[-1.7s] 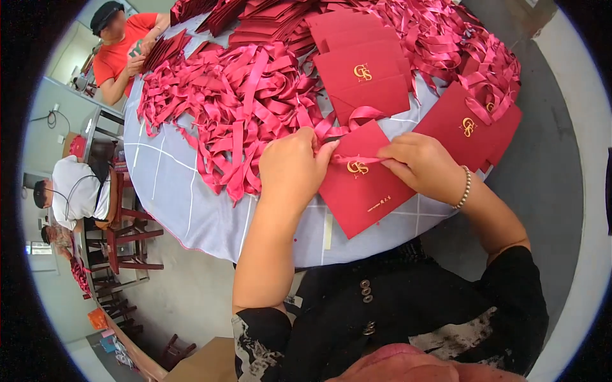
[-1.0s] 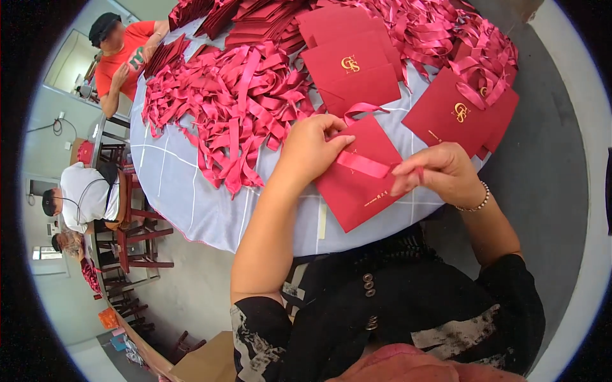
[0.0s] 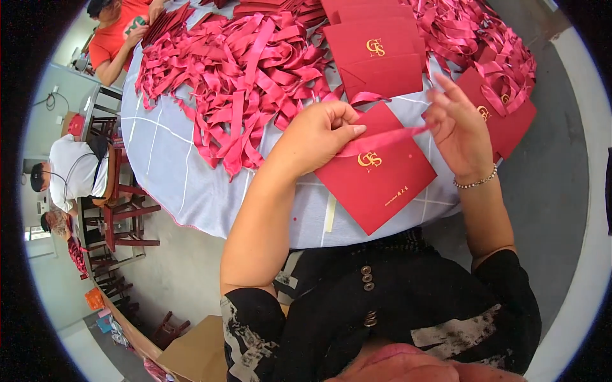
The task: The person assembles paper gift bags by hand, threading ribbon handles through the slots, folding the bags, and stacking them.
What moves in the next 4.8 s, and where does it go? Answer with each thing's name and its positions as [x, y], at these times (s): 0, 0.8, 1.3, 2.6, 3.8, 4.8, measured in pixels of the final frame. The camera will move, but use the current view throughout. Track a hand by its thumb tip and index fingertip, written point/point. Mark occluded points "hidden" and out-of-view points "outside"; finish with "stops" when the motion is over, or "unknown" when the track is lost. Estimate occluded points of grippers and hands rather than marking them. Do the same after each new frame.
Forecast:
pink satin ribbon handle: [382, 139] [381, 156] [377, 165] [378, 161] [376, 172] [395, 157]
left hand: [359, 131]/[355, 133] [358, 135]/[359, 128] [361, 136]/[363, 128] [368, 139]/[359, 134] [362, 137]/[358, 129] [365, 144]/[364, 140]
right hand: [442, 99]/[434, 82] [396, 135]/[398, 130] [384, 140]/[386, 129] [382, 129]/[391, 130] [379, 132]/[387, 133] [373, 106]/[383, 101]

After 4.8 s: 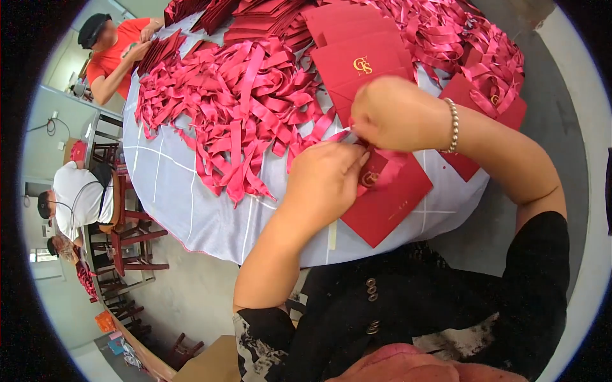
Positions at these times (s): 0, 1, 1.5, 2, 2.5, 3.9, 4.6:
red paper gift bag with gold logo: [382, 191] [466, 129] [455, 143] [455, 143] [451, 146] [497, 81] hidden
pink satin ribbon handle: [390, 172] [483, 101] [476, 122] [476, 122] [476, 122] hidden hidden
stack of red gift bags with ribbon handles: [491, 105] [491, 105] [491, 105] [491, 105] [491, 105] [504, 64] hidden
left hand: [360, 163]/[358, 158] [343, 131]/[344, 124] [360, 150]/[361, 146] [342, 138]/[343, 135] [426, 144]/[413, 96] [492, 70]/[465, 30] [483, 138]/[486, 91]
right hand: [365, 125]/[375, 118] [489, 143]/[492, 140] [473, 346]/[449, 339] [480, 360]/[450, 360] [495, 155]/[511, 142] [505, 72]/[512, 66] unknown

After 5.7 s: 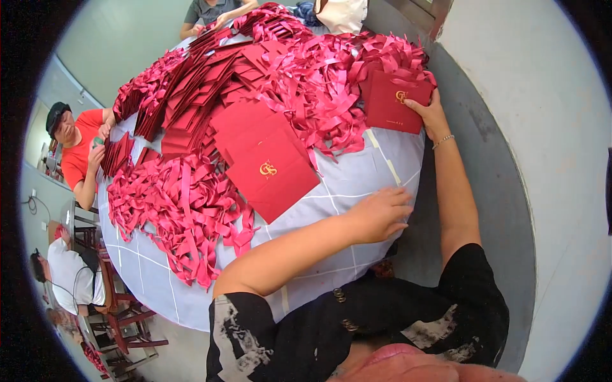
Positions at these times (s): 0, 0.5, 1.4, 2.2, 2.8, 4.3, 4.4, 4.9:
red paper gift bag with gold logo: [273, 177] [272, 176] [289, 204] [314, 226] [312, 227] [303, 234] stops
pink satin ribbon handle: hidden hidden hidden [317, 161] [332, 175] [319, 183] [321, 182] [324, 179]
left hand: [400, 230]/[409, 210] [266, 189]/[251, 167] [271, 207]/[255, 182] [282, 221]/[278, 207] stops
right hand: [404, 101]/[423, 81] [374, 130]/[383, 110] [290, 197]/[268, 160] [307, 171]/[311, 163] [334, 174]/[331, 174] [291, 217]/[293, 212] [289, 217]/[292, 213] [289, 212]/[293, 210]

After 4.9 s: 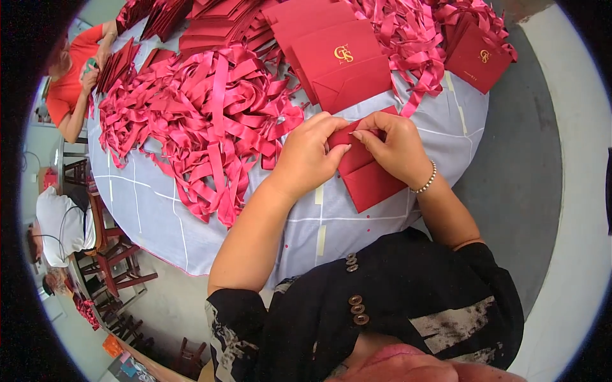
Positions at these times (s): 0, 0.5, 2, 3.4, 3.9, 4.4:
pink satin ribbon handle: [408, 108] [407, 107] [352, 130] [384, 169] [380, 174] [371, 179]
left hand: [345, 148]/[346, 126] [344, 147]/[347, 126] [342, 153]/[339, 140] [366, 140]/[356, 130] [370, 140]/[363, 131] [362, 136]/[356, 131]
right hand: [357, 135]/[361, 134] [356, 139]/[362, 139] [362, 132]/[367, 113] [386, 141]/[383, 134] [380, 136]/[386, 136] [376, 136]/[382, 135]

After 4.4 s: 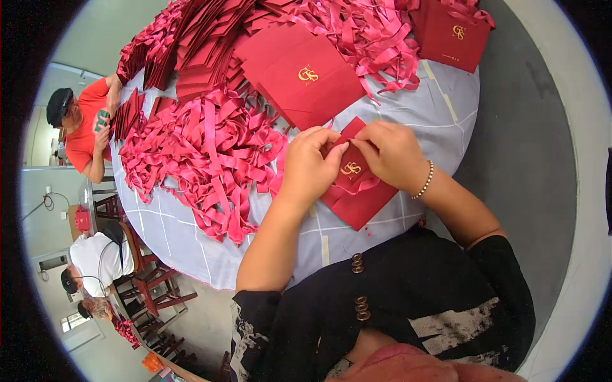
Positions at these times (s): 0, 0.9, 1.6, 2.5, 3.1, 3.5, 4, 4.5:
red paper gift bag with gold logo: [358, 179] [365, 181] [375, 192] [382, 204] [360, 122] [353, 153] [362, 157] [364, 168]
pink satin ribbon handle: [361, 186] [367, 192] [383, 196] [368, 143] [287, 90] [320, 110] stops
pink satin ribbon handle: hidden hidden hidden hidden hidden hidden [383, 77] [407, 98]
left hand: [344, 148]/[337, 144] [352, 155]/[344, 151] [358, 174]/[361, 167] [370, 184]/[368, 179] [309, 127]/[313, 122] [287, 123]/[285, 115] [338, 151]/[324, 124] [344, 158]/[332, 129]
right hand: [357, 145]/[363, 142] [365, 148]/[370, 146] [378, 152]/[387, 142] [356, 107]/[357, 115] [441, 131]/[400, 114] [385, 191]/[374, 166] [386, 94]/[385, 88] [348, 139]/[353, 133]

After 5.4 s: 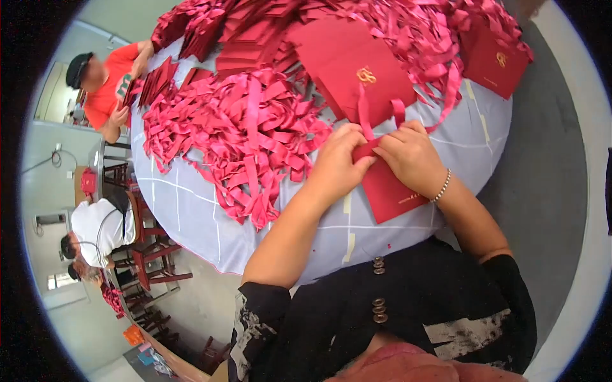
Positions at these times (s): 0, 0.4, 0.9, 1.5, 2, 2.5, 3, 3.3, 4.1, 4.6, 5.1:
red paper gift bag with gold logo: [390, 181] [394, 184] [398, 181] [400, 184] [398, 188] [401, 191] [403, 189] [412, 194] [408, 209] [407, 203] [393, 193]
pink satin ribbon handle: [440, 118] [437, 124] [438, 123] [439, 126] [445, 130] [449, 128] [446, 123] [442, 114] [415, 134] [400, 146] [381, 170]
left hand: [371, 162]/[364, 147] [381, 159]/[373, 145] [383, 151]/[380, 138] [382, 148]/[382, 139] [388, 149]/[386, 141] [389, 152]/[386, 142] [400, 153]/[395, 144] [401, 157]/[398, 149] [414, 172]/[410, 159] [395, 179]/[390, 167] [367, 170]/[360, 159]
right hand: [379, 153]/[386, 153] [387, 150]/[395, 152] [388, 142]/[396, 145] [390, 144]/[397, 146] [391, 141]/[397, 146] [397, 143]/[402, 147] [397, 143]/[407, 133] [406, 151]/[415, 141] [414, 153]/[418, 157] [402, 132]/[406, 132] [404, 192]/[406, 179]

